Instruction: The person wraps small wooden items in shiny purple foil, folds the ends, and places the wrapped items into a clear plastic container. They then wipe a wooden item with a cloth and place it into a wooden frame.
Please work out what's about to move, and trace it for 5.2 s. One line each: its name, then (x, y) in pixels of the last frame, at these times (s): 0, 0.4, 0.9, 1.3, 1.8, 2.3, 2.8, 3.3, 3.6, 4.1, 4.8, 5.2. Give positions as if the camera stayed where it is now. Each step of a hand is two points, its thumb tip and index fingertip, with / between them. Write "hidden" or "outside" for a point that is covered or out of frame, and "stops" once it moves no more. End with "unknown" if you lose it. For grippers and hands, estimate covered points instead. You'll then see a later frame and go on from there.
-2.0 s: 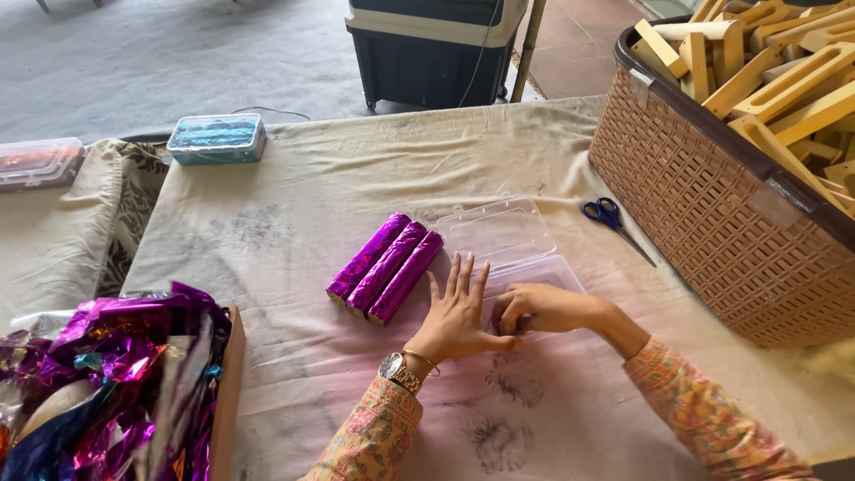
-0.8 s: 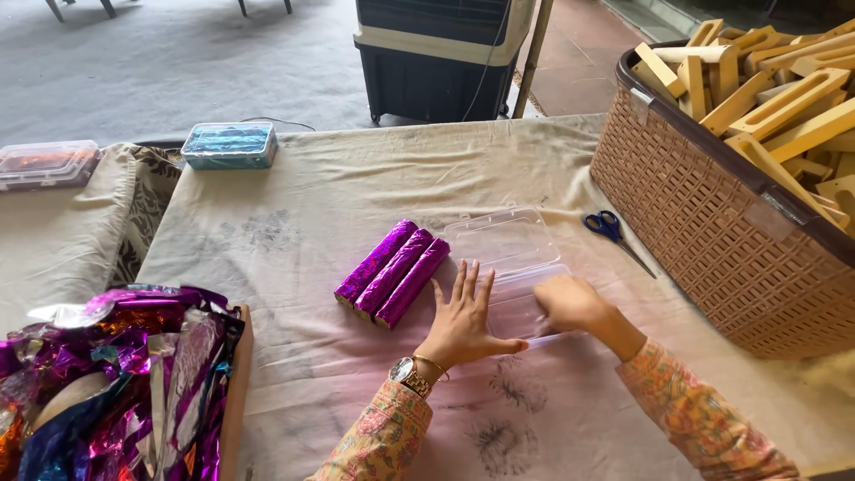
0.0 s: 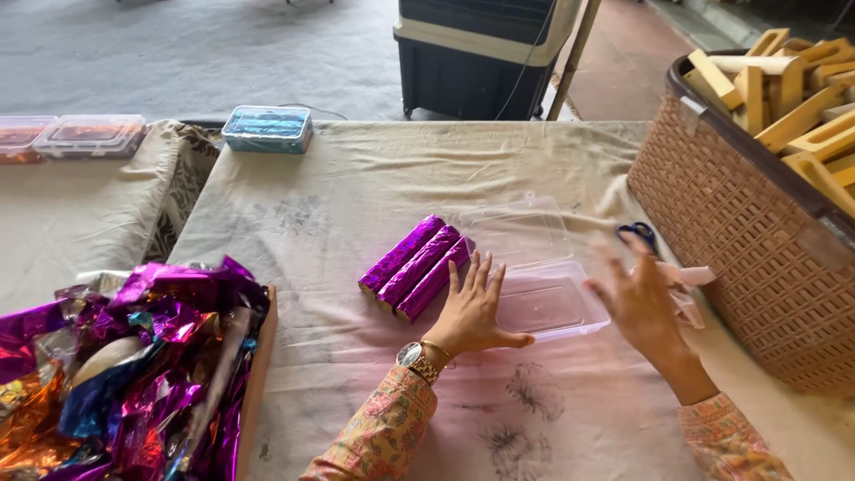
purple foil roll: (401, 254) (401, 254) (417, 248) (421, 247) (420, 258) (411, 252) (416, 239) (521, 280) (547, 287) (553, 306) (559, 313) (557, 314)
left hand: (531, 345)/(496, 262) (491, 286)/(481, 264) (411, 253)/(393, 258) (418, 254)/(397, 259) (417, 260)/(387, 244) (411, 253)/(379, 239) (412, 242)/(379, 215) (505, 299)/(488, 249) (536, 310)/(526, 258) (542, 323)/(547, 274) (553, 329)/(559, 287) (563, 330)/(554, 290)
right hand: (586, 297)/(601, 254) (532, 361)/(520, 279) (526, 344)/(535, 270) (524, 345)/(525, 270) (524, 346)/(524, 272) (525, 345)/(531, 273) (527, 334)/(534, 267) (530, 334)/(538, 246) (567, 341)/(546, 250) (614, 288)/(558, 252) (595, 276)/(564, 246) (593, 278)/(566, 244)

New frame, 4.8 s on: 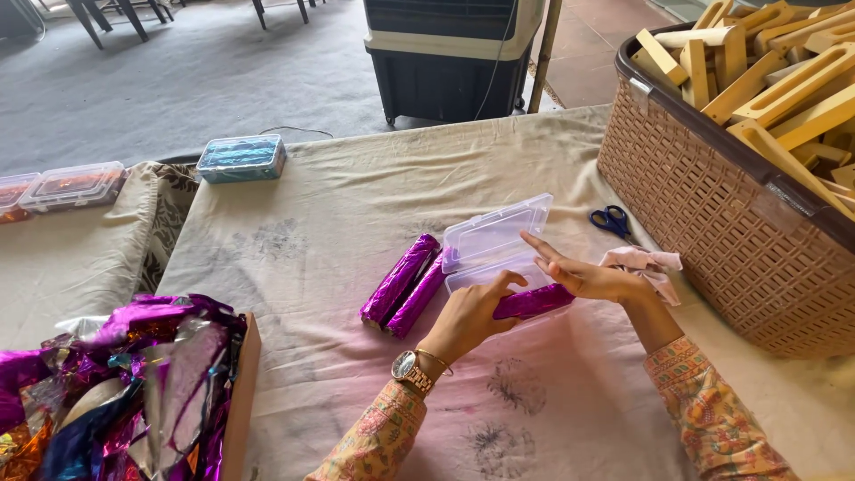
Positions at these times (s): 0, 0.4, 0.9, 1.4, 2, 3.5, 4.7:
clear plastic box with hinged lid: (505, 275) (504, 275) (507, 285) (511, 286) (512, 285) (515, 289) (511, 281)
purple foil roll: (401, 279) (401, 279) (401, 279) (401, 279) (411, 271) (409, 279) (511, 328)
left hand: (518, 320)/(519, 279) (527, 320)/(516, 282) (518, 321)/(507, 283) (494, 338)/(490, 308) (409, 286)/(398, 263) (415, 282)/(391, 263) (501, 327)/(504, 312)
right hand: (553, 264)/(526, 237) (551, 266)/(528, 235) (552, 306)/(533, 289) (538, 308)/(521, 270) (526, 295)/(529, 267) (529, 294)/(534, 270) (556, 249)/(523, 241)

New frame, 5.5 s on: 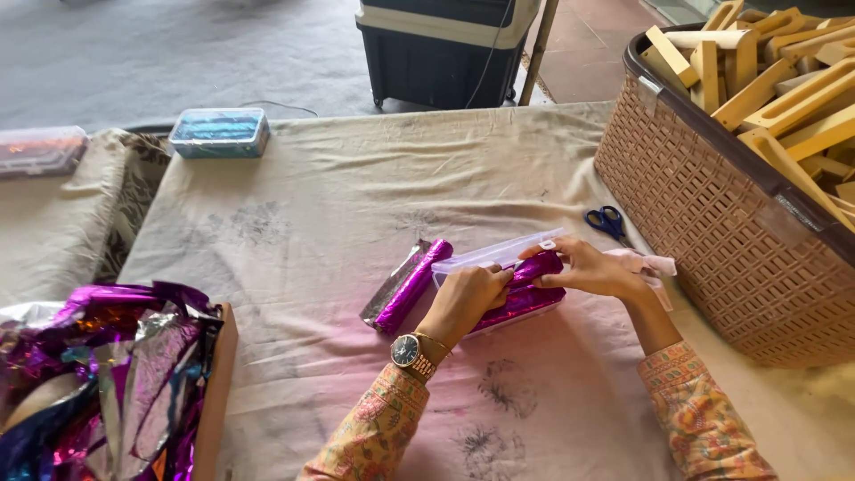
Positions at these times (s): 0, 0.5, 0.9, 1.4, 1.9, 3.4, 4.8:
purple foil roll: (412, 286) (412, 286) (412, 286) (412, 286) (418, 274) (493, 293) (508, 259)
left hand: (507, 288)/(508, 275) (501, 292)/(498, 285) (510, 292)/(502, 288) (496, 331)/(486, 325) (427, 297)/(388, 242) (465, 309)/(473, 285) (489, 268)/(495, 248)
right hand: (538, 285)/(520, 257) (534, 273)/(519, 253) (533, 275)/(522, 264) (533, 291)/(526, 267) (532, 291)/(526, 271) (548, 280)/(527, 235) (537, 265)/(530, 241)

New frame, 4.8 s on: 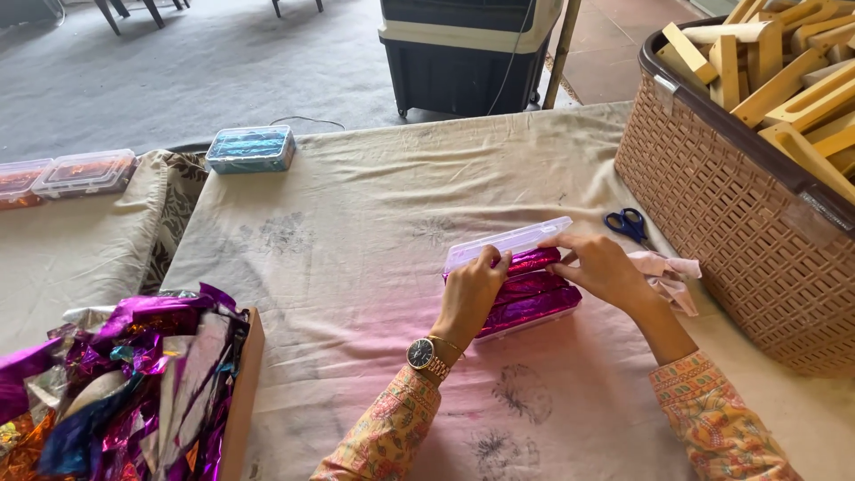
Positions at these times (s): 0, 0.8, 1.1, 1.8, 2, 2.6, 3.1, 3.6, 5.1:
clear plastic box with hinged lid: (516, 282) (517, 281) (518, 282) (521, 292) (519, 290) (514, 290) (521, 291) (514, 293) (516, 258)
left hand: (502, 273)/(508, 253) (503, 279)/(501, 265) (456, 274)/(460, 277) (443, 293)/(449, 286) (446, 297)/(450, 259) (469, 335)/(495, 278) (471, 327)/(496, 281) (514, 340)/(523, 281) (492, 292)/(487, 229)
right hand: (550, 269)/(542, 245) (548, 269)/(541, 250) (548, 269)/(541, 251) (570, 264)/(571, 237) (578, 269)/(554, 243) (576, 300)/(545, 250) (579, 295)/(550, 262) (595, 294)/(546, 276) (549, 273)/(533, 233)

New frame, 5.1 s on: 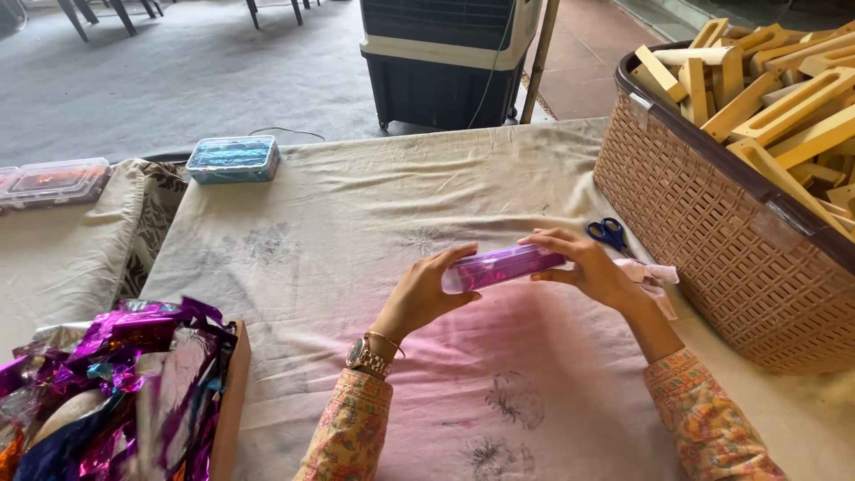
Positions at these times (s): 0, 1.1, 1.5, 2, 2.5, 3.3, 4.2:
clear plastic box with hinged lid: (505, 266) (498, 263) (506, 272) (510, 284) stops
pale pink cloth: (649, 281) (649, 281) (649, 281) (570, 257) (482, 281) (482, 285) (516, 250)
left hand: (482, 300)/(477, 238) (467, 276)/(457, 240) (490, 312)/(491, 276) (508, 349)/(490, 268) (499, 342)/(463, 259) stops
right hand: (536, 281)/(521, 241) (534, 266)/(524, 230) (569, 279)/(549, 240) (568, 265)/(562, 253) (509, 298)/(488, 288) (496, 299)/(484, 283) (519, 288)/(505, 270)

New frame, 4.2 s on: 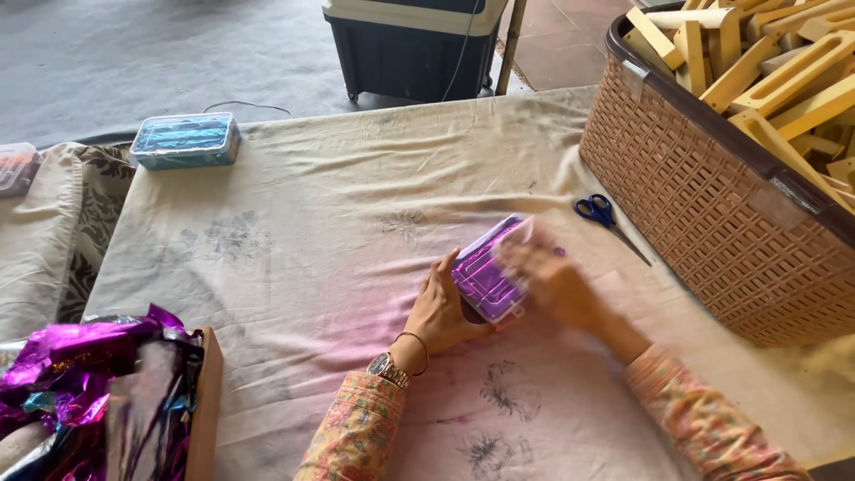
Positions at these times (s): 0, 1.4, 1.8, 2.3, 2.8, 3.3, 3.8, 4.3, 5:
pale pink cloth: (521, 244) (482, 292) (522, 235) (514, 293) (502, 276) (525, 237) (512, 287) (525, 229) (510, 256)
right hand: (513, 276)/(498, 257) (480, 325)/(462, 285) (511, 251)/(496, 228) (518, 316)/(493, 291) (484, 302)/(470, 269) (512, 255)/(496, 236) (517, 308)/(482, 293) (516, 247)/(498, 225) (505, 281)/(486, 250)

